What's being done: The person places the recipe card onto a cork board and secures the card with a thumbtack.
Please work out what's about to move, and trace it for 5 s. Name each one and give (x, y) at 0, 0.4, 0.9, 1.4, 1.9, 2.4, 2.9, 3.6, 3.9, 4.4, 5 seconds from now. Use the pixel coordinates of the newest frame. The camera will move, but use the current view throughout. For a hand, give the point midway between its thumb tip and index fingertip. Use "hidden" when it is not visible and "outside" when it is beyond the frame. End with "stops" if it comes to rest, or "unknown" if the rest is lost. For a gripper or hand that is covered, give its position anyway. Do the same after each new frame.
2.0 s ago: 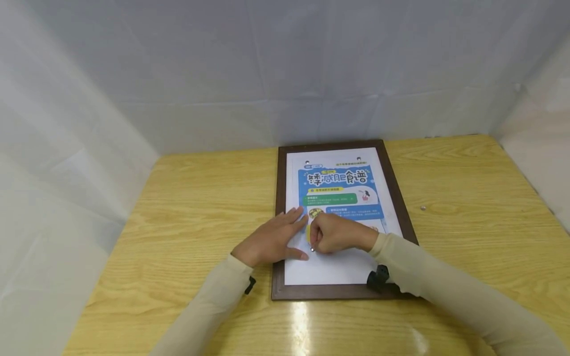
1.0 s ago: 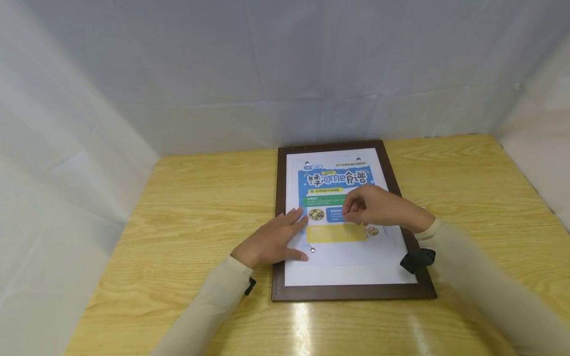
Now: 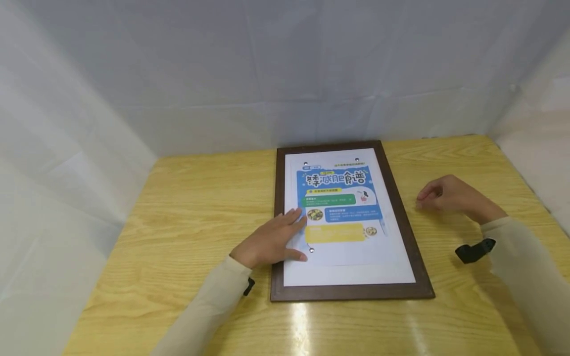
small metal thumbtack: (420, 207) (421, 208) (418, 207) (401, 209) (391, 213) (389, 214) (385, 211) (381, 222) (380, 228) (376, 237) (375, 243)
right hand: (404, 202) (407, 207) (404, 204) (390, 207) (382, 215) (380, 215) (376, 213) (371, 222) (371, 227) (367, 235) (365, 241)

